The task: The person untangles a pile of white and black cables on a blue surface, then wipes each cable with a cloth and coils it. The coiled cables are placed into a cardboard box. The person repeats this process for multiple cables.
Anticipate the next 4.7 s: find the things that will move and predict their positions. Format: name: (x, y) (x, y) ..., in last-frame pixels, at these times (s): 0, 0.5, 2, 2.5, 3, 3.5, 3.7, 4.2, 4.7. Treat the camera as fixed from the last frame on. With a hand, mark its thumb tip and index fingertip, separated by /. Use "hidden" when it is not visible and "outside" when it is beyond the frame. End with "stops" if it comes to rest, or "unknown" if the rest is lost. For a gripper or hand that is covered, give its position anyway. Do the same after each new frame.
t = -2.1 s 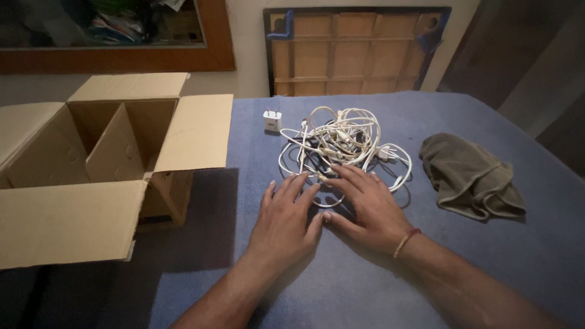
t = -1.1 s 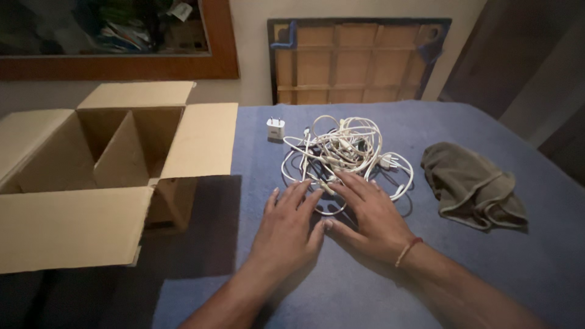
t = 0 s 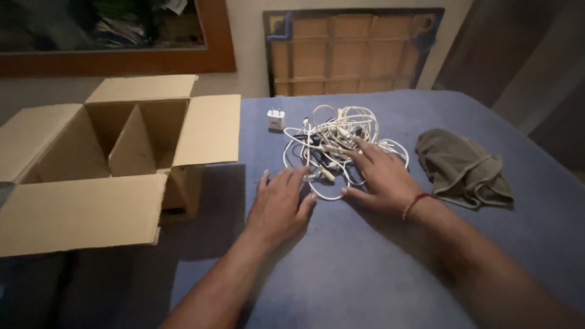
tangled pile of white and black cables: (340, 144) (341, 146) (325, 170) (330, 171) (327, 173) (333, 171) (329, 174) (335, 170) (333, 176)
left hand: (315, 198)/(307, 167) (311, 192)/(301, 164) (268, 168)/(296, 181) (284, 161)/(291, 159) (325, 211)/(312, 168) (316, 196)/(309, 191) (305, 173)/(291, 178) (316, 191)/(312, 154) (302, 193)/(305, 150)
right hand: (344, 195)/(347, 149) (335, 206)/(331, 181) (350, 203)/(355, 181) (376, 175)/(372, 165) (337, 229)/(324, 210) (358, 194)/(354, 184) (354, 205)/(381, 138) (372, 152)/(371, 142) (387, 165)/(388, 136)

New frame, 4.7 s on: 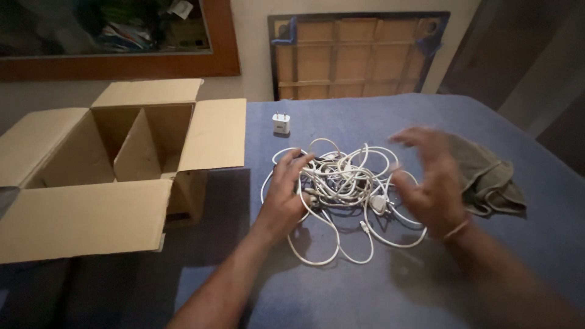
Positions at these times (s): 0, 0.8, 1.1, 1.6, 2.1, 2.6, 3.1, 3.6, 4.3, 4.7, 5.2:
tangled pile of white and black cables: (340, 181) (348, 162) (337, 165) (323, 165) (340, 153) (347, 147) (344, 152) stops
white USB cable: hidden hidden hidden hidden (329, 223) (319, 218) (301, 209) (352, 173) (379, 180) (357, 184) (315, 138)
left hand: (308, 199)/(311, 154) (315, 175)/(303, 143) (303, 173)/(296, 153) (298, 181)/(300, 166) (307, 181)/(298, 157) (308, 196)/(304, 185) (283, 161)/(295, 156) (285, 160)/(313, 166) (315, 184)/(319, 155) (311, 173)/(325, 188) (274, 153)/(291, 162)
right hand: (397, 170)/(397, 140) (384, 154)/(369, 141) (365, 166)/(358, 158) (310, 229)/(305, 185) (342, 169)/(346, 153) (367, 144)/(368, 124) (327, 245)/(325, 214) (401, 148)/(394, 154) (398, 171)/(385, 170) (412, 155)/(400, 163) (424, 155)/(432, 130)

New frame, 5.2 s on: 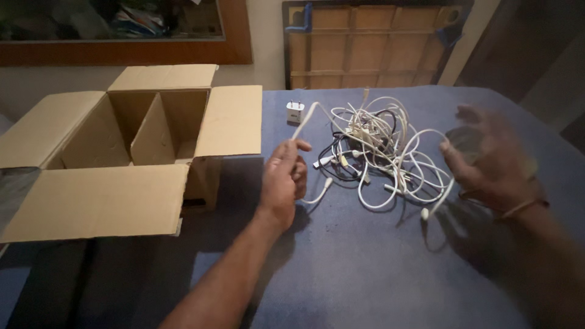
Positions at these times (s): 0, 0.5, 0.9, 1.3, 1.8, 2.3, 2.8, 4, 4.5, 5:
white USB cable: (334, 128) (378, 180) (388, 156) (388, 151) (382, 150) (376, 145) (385, 147) (363, 186) (373, 186) (377, 193)
grey-green cloth: (484, 155) (484, 155) (484, 155) (490, 167) (504, 151) (392, 192) (359, 208) (422, 197) (432, 184) (425, 193)
left hand: (291, 142)/(308, 153) (350, 184)/(344, 203) (333, 168)/(339, 186) (328, 164)/(339, 180) (328, 165)/(340, 179) (331, 166)/(343, 178) (332, 169)/(342, 184) (351, 195)/(355, 187) (359, 192)/(358, 187) (363, 197)/(369, 191)
right hand: (447, 149)/(458, 123) (404, 174)/(399, 168) (433, 152)/(444, 128) (472, 161)/(495, 141) (508, 135)/(506, 130) (428, 151)/(409, 164) (353, 226)/(358, 184) (377, 205)/(377, 173) (382, 198)/(381, 173) (383, 199)/(387, 170)

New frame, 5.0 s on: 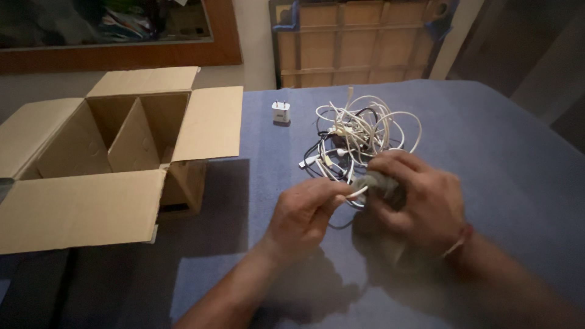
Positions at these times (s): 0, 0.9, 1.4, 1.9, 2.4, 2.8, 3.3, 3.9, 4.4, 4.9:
white USB cable: (358, 192) (353, 143) (339, 183) (354, 177) (336, 130) (323, 184) (365, 185) (300, 152) (353, 185) (316, 157)
grey-green cloth: (382, 196) (437, 174) (378, 202) (397, 184) (438, 175) (370, 215) (418, 186) (395, 195) (400, 195) (424, 193)
left hand: (344, 196)/(350, 190) (259, 150)/(279, 166) (327, 161)/(337, 153) (335, 180)/(339, 208) (243, 138)/(264, 155) (336, 178)/(349, 184) (342, 190)/(331, 222) (287, 149)/(308, 158) (354, 197)/(356, 223) (308, 162)/(319, 186)
right hand: (365, 198)/(369, 169) (427, 150)/(435, 134) (372, 198)/(369, 171) (383, 173)/(389, 154) (431, 149)/(437, 135) (367, 203)/(366, 180) (412, 160)/(417, 139) (387, 184)/(390, 166) (386, 177)/(394, 157) (410, 179)/(408, 150)

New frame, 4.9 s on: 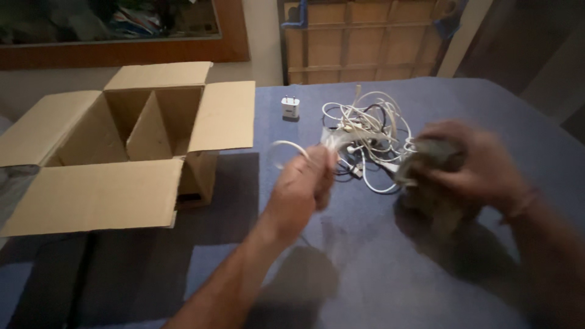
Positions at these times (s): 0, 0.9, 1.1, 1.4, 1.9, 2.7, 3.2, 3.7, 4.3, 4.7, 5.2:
white USB cable: (329, 146) (403, 189) (437, 148) (393, 174) (405, 210) (316, 200) (374, 201) (360, 178) (351, 181) (357, 176) (328, 170)
grey-green cloth: (437, 183) (470, 210) stops
left hand: (322, 152)/(332, 175) (329, 162)/(350, 169) (300, 149)/(312, 156) (253, 121)/(280, 110) (357, 195)/(368, 204) (273, 134)/(290, 112) (316, 148)/(338, 155) (320, 151)/(352, 187) (355, 209)/(359, 182) (330, 169)/(330, 213) (319, 147)/(348, 132)
right hand: (421, 172)/(420, 142) (410, 189)/(408, 167) (501, 132)/(477, 142) (410, 176)/(403, 169) (398, 193)/(389, 193) (356, 238)/(339, 227) (412, 228)/(414, 214) (388, 187)/(375, 187) (370, 218)/(364, 222) (447, 139)/(434, 149) (352, 231)/(344, 219)

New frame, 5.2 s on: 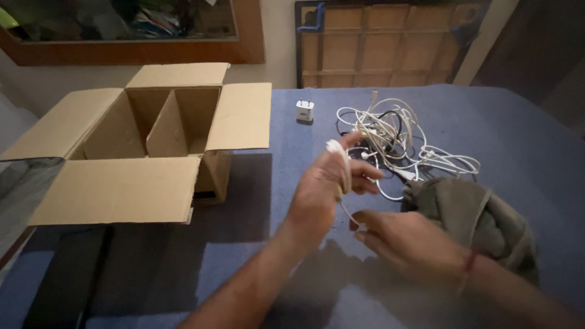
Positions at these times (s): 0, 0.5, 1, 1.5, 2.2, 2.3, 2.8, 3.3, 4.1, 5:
white USB cable: (344, 174) (381, 202) (390, 209) (376, 190) (371, 186) (376, 185) (366, 189) (373, 192) (376, 198) (387, 198)
left hand: (336, 151)/(366, 137) (375, 192)/(368, 225) (371, 183)/(360, 217) (359, 159)/(371, 194) (361, 174)/(368, 188) (363, 177)/(375, 186) (356, 178)/(361, 188) (359, 178)/(367, 190) (363, 177)/(373, 192) (385, 210)/(378, 209)
right hand: (365, 236)/(357, 224) (407, 185)/(406, 176) (378, 206)/(370, 186) (380, 203)/(368, 192) (392, 184)/(398, 162) (394, 183)/(404, 160) (383, 194)/(385, 170) (384, 207)/(373, 175) (380, 201)/(368, 188) (397, 191)/(386, 171)

